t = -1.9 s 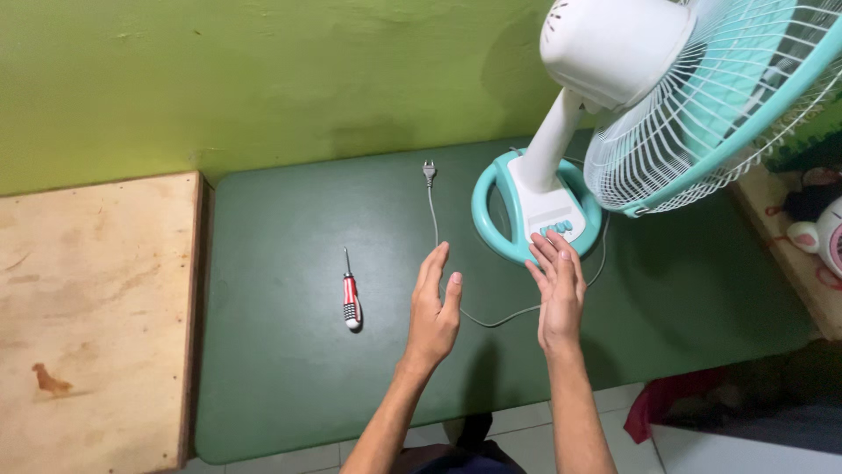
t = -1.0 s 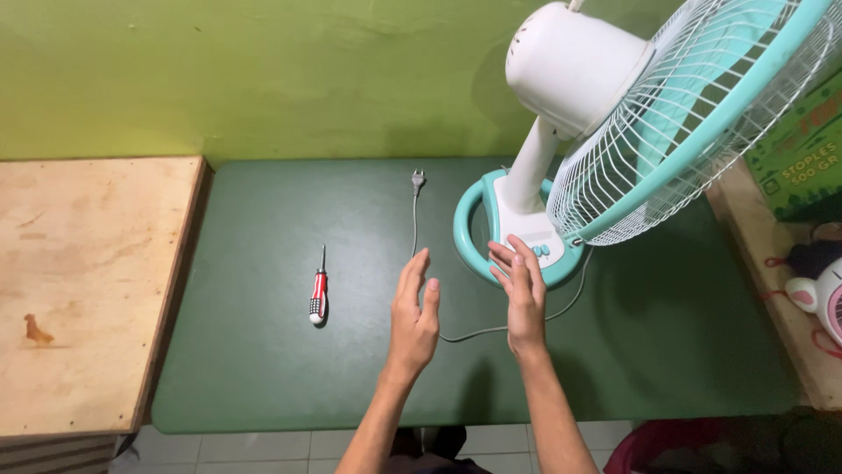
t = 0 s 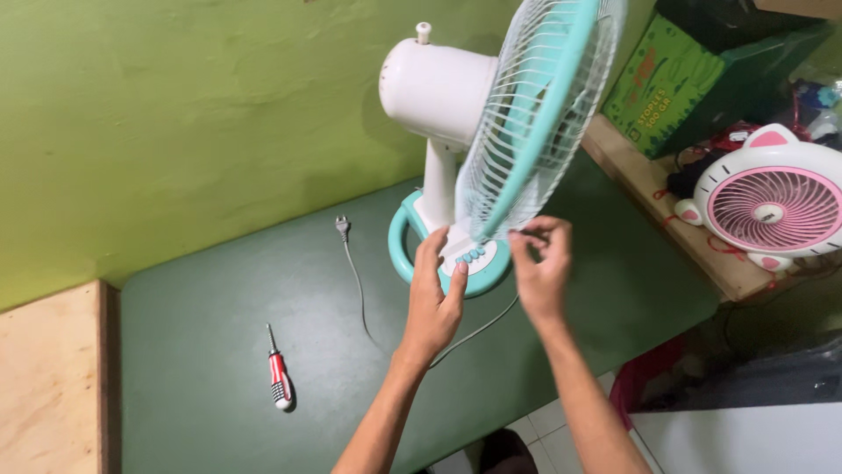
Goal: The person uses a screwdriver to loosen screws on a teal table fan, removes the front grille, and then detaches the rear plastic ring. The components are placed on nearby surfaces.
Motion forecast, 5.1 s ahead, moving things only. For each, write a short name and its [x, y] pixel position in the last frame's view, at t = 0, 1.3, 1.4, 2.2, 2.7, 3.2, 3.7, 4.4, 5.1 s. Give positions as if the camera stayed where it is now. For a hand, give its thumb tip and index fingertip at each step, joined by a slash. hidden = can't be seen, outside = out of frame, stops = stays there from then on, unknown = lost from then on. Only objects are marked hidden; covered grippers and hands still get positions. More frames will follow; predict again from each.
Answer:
teal and white table fan: [493, 145] [494, 135] [487, 137] [470, 141] [483, 128] [528, 101] [532, 114] [556, 137] [510, 179]
left hand: [462, 264]/[445, 227] [452, 208]/[379, 191] [430, 217]/[395, 195] [429, 267]/[409, 272] [428, 258]/[409, 271] [446, 233]/[434, 231] [436, 226]/[429, 223] [444, 221]/[437, 215] [448, 219]/[436, 214]
right hand: [513, 232]/[530, 223] [621, 120]/[605, 73] [621, 120]/[598, 75] [619, 126]/[589, 99] [637, 119]/[607, 92] [678, 108]/[640, 92] [654, 131]/[647, 120] [684, 162]/[662, 156] [631, 203]/[599, 209]

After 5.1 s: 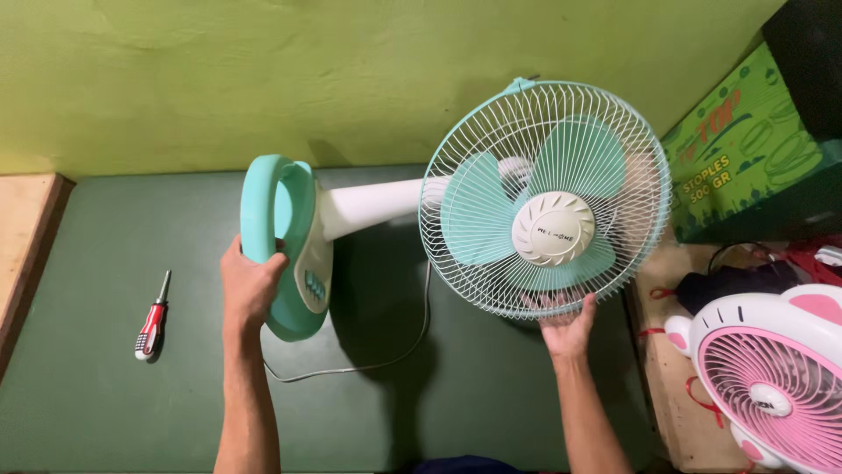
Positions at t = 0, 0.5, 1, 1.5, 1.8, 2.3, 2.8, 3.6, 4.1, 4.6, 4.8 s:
teal and white table fan: [487, 208] [481, 223] [470, 236] [483, 228] [465, 227] stops
screwdriver with stars-and-stripes handle: [155, 317] [155, 317] [155, 317] [155, 317] [155, 317] [155, 317] [155, 317] [143, 331] [117, 322] [174, 326] [235, 325]
left hand: [280, 256]/[275, 244] [285, 250]/[279, 237] [278, 228]/[244, 223] [282, 261]/[257, 244] [253, 308]/[247, 288] [81, 395]/[87, 388] [71, 381]/[69, 383] [122, 370]/[124, 348] [69, 359]/[66, 342] [98, 378]/[110, 336] [168, 380]/[176, 345]
right hand: [594, 295]/[570, 282] [580, 306]/[559, 289] [555, 325]/[554, 318] [553, 293]/[548, 291] [373, 300]/[367, 297] [179, 353]/[188, 353] [182, 339]/[181, 325] [151, 359]/[160, 336] [132, 361]/[142, 341] [233, 374]/[247, 349] [305, 383]/[316, 358]

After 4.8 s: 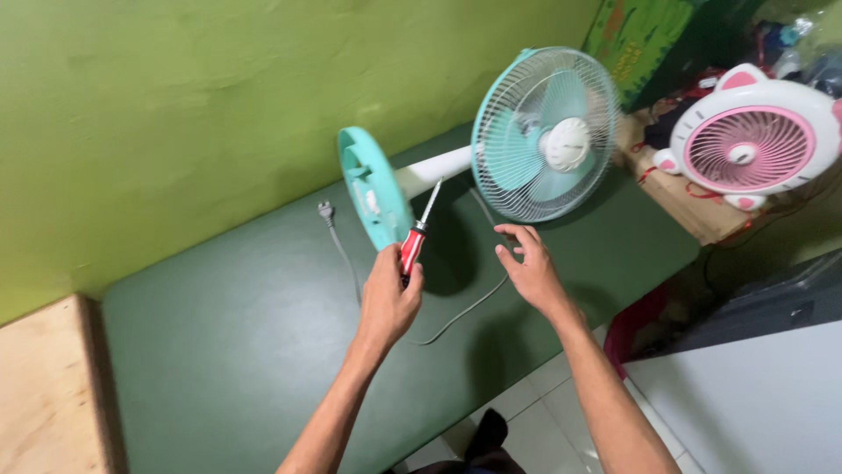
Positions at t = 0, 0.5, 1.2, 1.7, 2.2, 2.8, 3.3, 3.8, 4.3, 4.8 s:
teal and white table fan: [503, 151] [503, 151] [503, 151] [511, 157] [520, 153] [530, 150] [535, 141] [542, 132] [561, 106] [555, 124]
screwdriver with stars-and-stripes handle: [414, 242] [484, 210] [493, 134] [493, 122] [491, 129] [498, 129] [497, 115] [497, 118] [501, 111] [493, 122]
left hand: [417, 266]/[404, 247] [503, 222]/[488, 206] [522, 130]/[508, 123] [537, 106]/[507, 113] [535, 106]/[504, 110] [511, 98]/[506, 110] [518, 78]/[506, 94] [518, 86]/[508, 99] [527, 78]/[511, 84] [474, 83]/[474, 101]
right hand: [499, 248]/[497, 228] [601, 205]/[600, 188] [619, 107]/[615, 95] [587, 37]/[585, 18] [558, 63]/[558, 47] [564, 65]/[560, 53] [565, 68]/[562, 57] [571, 74]/[569, 61] [564, 63]/[553, 50] [546, 76]/[540, 78]

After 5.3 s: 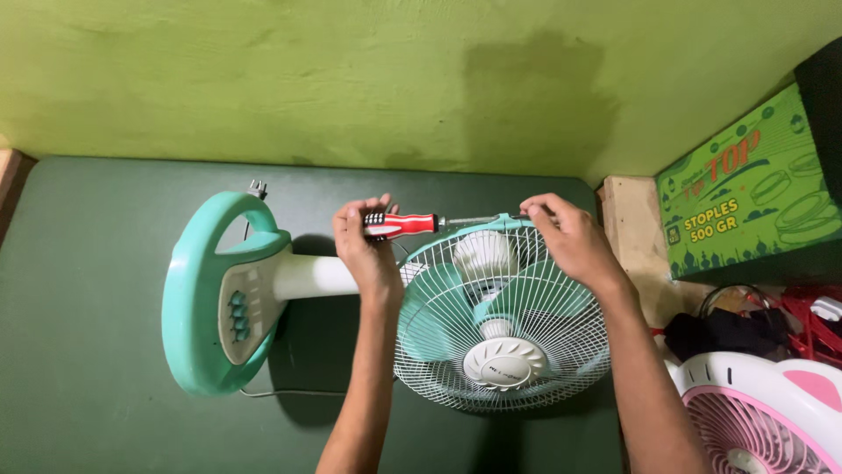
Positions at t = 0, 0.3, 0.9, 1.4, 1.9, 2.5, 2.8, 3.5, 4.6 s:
left hand: [349, 213]/[363, 210] [345, 223]/[354, 203] [352, 209]/[364, 202] [363, 204]/[367, 212] [362, 208]/[356, 189] [354, 215]/[352, 193] [363, 207]/[357, 203] [355, 210]/[364, 201] [369, 215]/[350, 194]
right hand: [534, 209]/[529, 209] [536, 212]/[523, 205] [538, 219]/[529, 214] [533, 219]/[531, 211] [539, 218]/[536, 204] [531, 224]/[530, 214] stops

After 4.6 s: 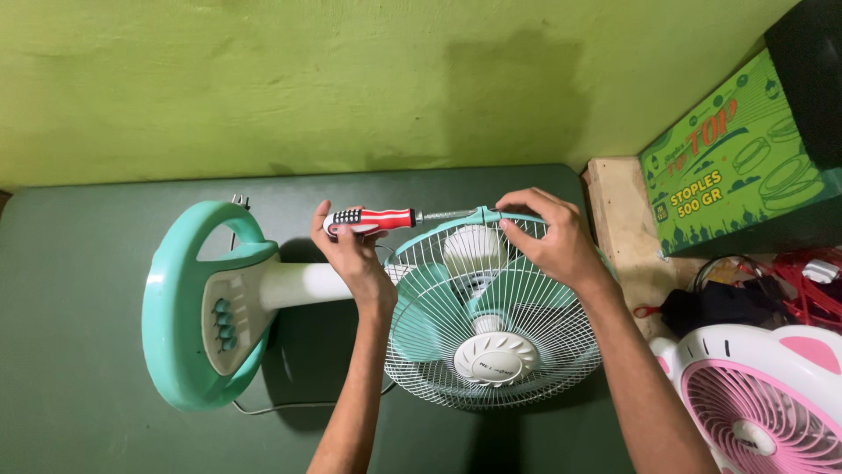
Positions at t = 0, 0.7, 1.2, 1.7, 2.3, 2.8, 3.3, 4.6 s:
left hand: [345, 225]/[325, 205] [341, 228]/[332, 213] [336, 229]/[330, 211] [337, 232]/[332, 213] [349, 226]/[336, 213] [342, 230]/[329, 212] [342, 232]/[332, 217] [338, 231]/[341, 217]

